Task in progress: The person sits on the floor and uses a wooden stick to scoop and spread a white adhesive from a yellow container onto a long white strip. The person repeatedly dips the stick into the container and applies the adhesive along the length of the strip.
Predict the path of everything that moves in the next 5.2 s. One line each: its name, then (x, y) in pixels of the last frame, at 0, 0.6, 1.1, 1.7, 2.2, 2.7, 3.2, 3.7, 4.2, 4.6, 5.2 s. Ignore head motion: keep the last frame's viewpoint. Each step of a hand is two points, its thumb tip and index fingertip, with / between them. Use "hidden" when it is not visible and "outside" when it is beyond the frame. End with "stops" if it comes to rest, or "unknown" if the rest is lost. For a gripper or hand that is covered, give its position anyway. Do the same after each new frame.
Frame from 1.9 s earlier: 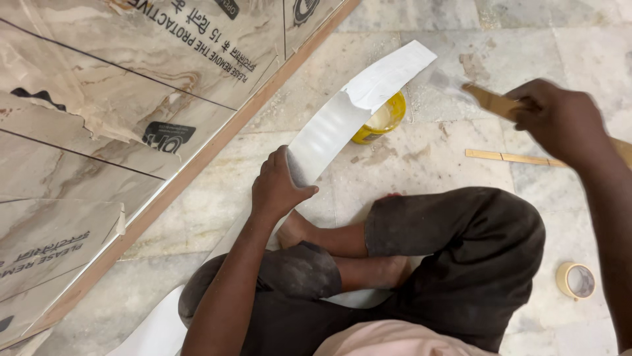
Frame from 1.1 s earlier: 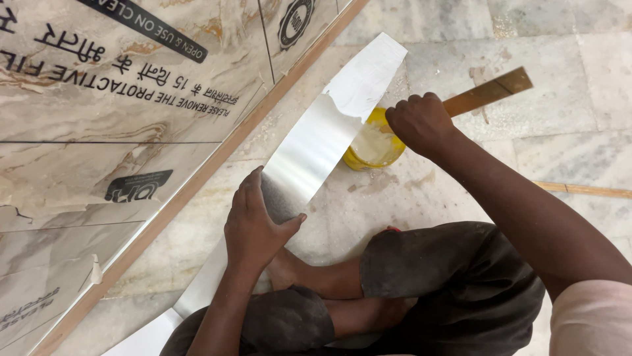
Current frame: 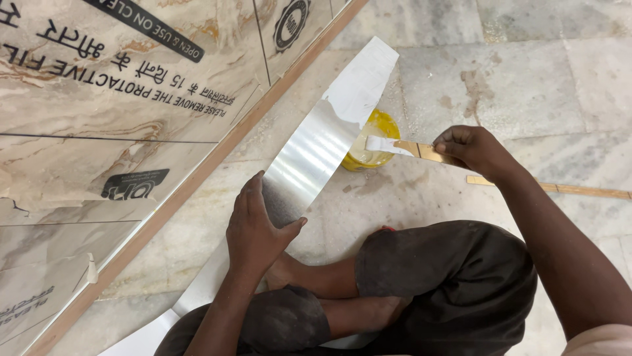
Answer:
flat wooden spreading stick: (439, 155) (455, 166) (424, 179) (493, 174) (443, 171) (408, 165) (445, 194) (439, 171) (465, 167) (409, 182) (406, 174)
long white laminate strip: (298, 176) (309, 180) (309, 183) (308, 183) (307, 185) (307, 184) (305, 183) (306, 187) (302, 186) stops
left hand: (303, 222)/(258, 173) (311, 224)/(272, 174) (311, 225)/(274, 175) (310, 225)/(272, 175) (312, 224)/(271, 176) (311, 224)/(272, 177) (312, 220)/(271, 173) (307, 227)/(267, 174) (306, 225)/(267, 180) stops
right hand: (437, 146)/(436, 149) (454, 160)/(451, 157) (408, 178)/(405, 169) (450, 161)/(448, 154) (414, 162)/(411, 152) (386, 159)/(378, 150) (427, 188)/(418, 175) (422, 165)/(415, 156) (437, 162)/(429, 150) (375, 175)/(367, 165) (363, 172)/(356, 161)

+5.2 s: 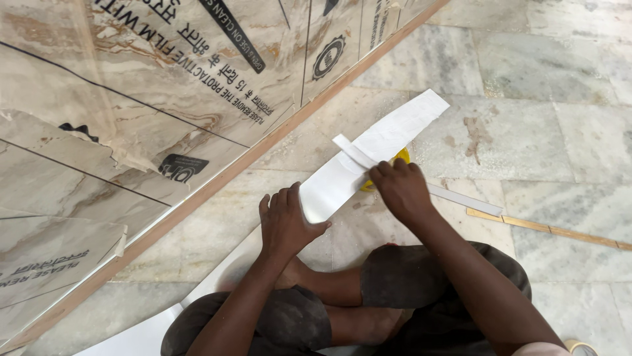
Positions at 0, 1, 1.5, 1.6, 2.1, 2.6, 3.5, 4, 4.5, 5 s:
flat wooden spreading stick: (420, 185) (426, 182) (425, 168) (422, 173) (416, 206) (488, 199) (508, 181) (498, 109) (493, 111) (565, 117)
left hand: (328, 226)/(296, 184) (328, 214)/(294, 181) (325, 210)/(295, 183) (325, 211)/(295, 183) (326, 210)/(296, 183) (325, 210)/(294, 184) (326, 212)/(295, 185) (328, 216)/(295, 185) stops
right hand: (382, 182)/(377, 173) (437, 160)/(438, 155) (435, 154)/(442, 150) (430, 156)/(437, 150) (394, 206)/(387, 188) (466, 191)/(466, 184) (483, 169)/(475, 169) (459, 129)/(461, 133) (446, 126)/(447, 131) (503, 131)/(496, 133)

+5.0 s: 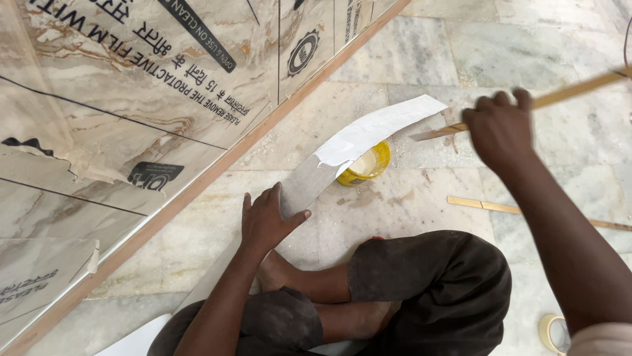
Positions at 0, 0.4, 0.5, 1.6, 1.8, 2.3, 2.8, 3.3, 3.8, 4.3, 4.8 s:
flat wooden spreading stick: (533, 103) (450, 167) (432, 174) (380, 167) (373, 170) (370, 174) (358, 223) (393, 183) (378, 182) (361, 185) (367, 203)
right hand: (475, 120)/(469, 122) (447, 143)/(451, 139) (424, 145)/(427, 142) (391, 150)/(400, 151) (384, 151)/(392, 152) (368, 162)/(373, 152) (350, 221)/(344, 207) (388, 179)/(389, 168) (372, 180)/(359, 162) (353, 190)/(345, 169) (363, 205)/(360, 185)

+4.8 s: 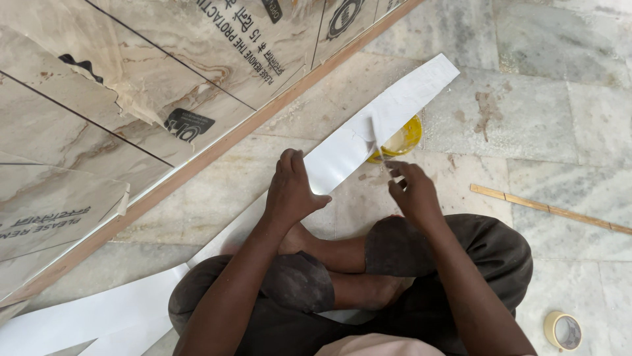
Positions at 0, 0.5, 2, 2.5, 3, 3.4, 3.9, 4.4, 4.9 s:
flat wooden spreading stick: (395, 183) (393, 185) (399, 214) (387, 210) (390, 192) (388, 197) (462, 214) (454, 203) (504, 158)
long white laminate strip: (328, 165) (322, 170) (312, 171) (309, 175) (310, 177) (308, 178) (320, 156) (320, 147) (308, 141)
left hand: (328, 199)/(299, 150) (327, 208)/(292, 159) (315, 212)/(285, 163) (308, 217)/(279, 173) (310, 216)/(282, 177) (305, 219)/(281, 174) (328, 193)/(291, 139) (320, 185)/(293, 133) (312, 176)/(279, 128)
right hand: (390, 184)/(389, 164) (385, 187)/(380, 166) (386, 207)/(385, 186) (370, 210)/(367, 187) (379, 188)/(368, 168) (367, 189)/(361, 172) (465, 192)/(465, 182) (451, 196)/(456, 180) (503, 157)/(501, 149)

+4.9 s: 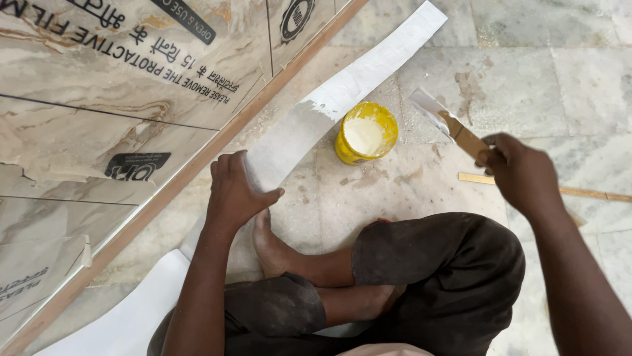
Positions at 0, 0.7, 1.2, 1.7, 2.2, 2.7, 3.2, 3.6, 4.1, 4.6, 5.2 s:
flat wooden spreading stick: (486, 155) (411, 90) (441, 105) (443, 136) (425, 147) (425, 146) (426, 144) (422, 148) (432, 152) (431, 154) (430, 140)
long white laminate strip: (274, 158) (266, 162) (269, 159) (271, 164) (272, 171) (285, 158) (283, 162) (274, 171) stops
left hand: (282, 195)/(241, 148) (277, 197)/(235, 154) (281, 195)/(240, 156) (281, 200)/(242, 163) (283, 201)/(241, 164) (293, 184)/(273, 152) (294, 194)/(263, 154) (286, 195)/(249, 155) (279, 192)/(245, 159) (278, 197)/(243, 163) (279, 209)/(247, 163)
right hand: (484, 155)/(482, 146) (381, 121)/(387, 121) (394, 124)/(390, 126) (430, 133)/(427, 129) (418, 141)/(415, 144) (414, 143)/(414, 144) (414, 141)/(416, 142) (417, 148)/(413, 144) (424, 140)/(417, 151) (426, 141)/(415, 152) (423, 128)/(418, 145)

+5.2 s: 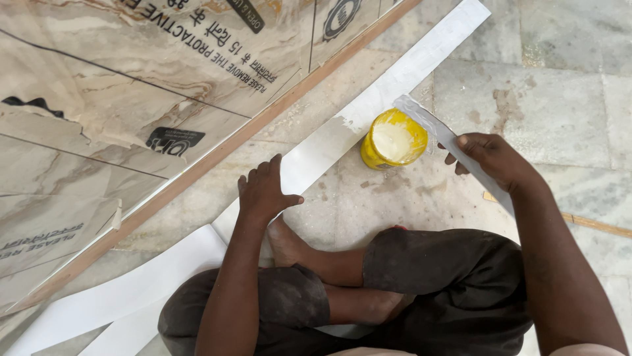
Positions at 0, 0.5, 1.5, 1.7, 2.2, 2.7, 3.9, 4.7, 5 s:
flat wooden spreading stick: (462, 154) (407, 188) (415, 192) (410, 185) (376, 170) (388, 176) (375, 190) (387, 187) (360, 177)
long white laminate strip: (299, 166) (291, 175) (286, 176) (285, 177) (283, 177) (282, 176) (277, 184) stops
left hand: (302, 204)/(276, 156) (298, 205)/(275, 152) (296, 201)/(275, 152) (297, 202)/(275, 152) (297, 202)/(274, 150) (297, 201)/(273, 149) (307, 197)/(293, 150) (319, 187)/(302, 176) (340, 195)/(341, 191)
right hand: (457, 141)/(449, 157) (384, 169)/(388, 164) (373, 177)/(382, 164) (366, 171)/(366, 155) (335, 192)/(333, 183) (356, 186)/(355, 161) (365, 203)/(366, 175) (365, 195)/(375, 166) (352, 197)/(368, 178)

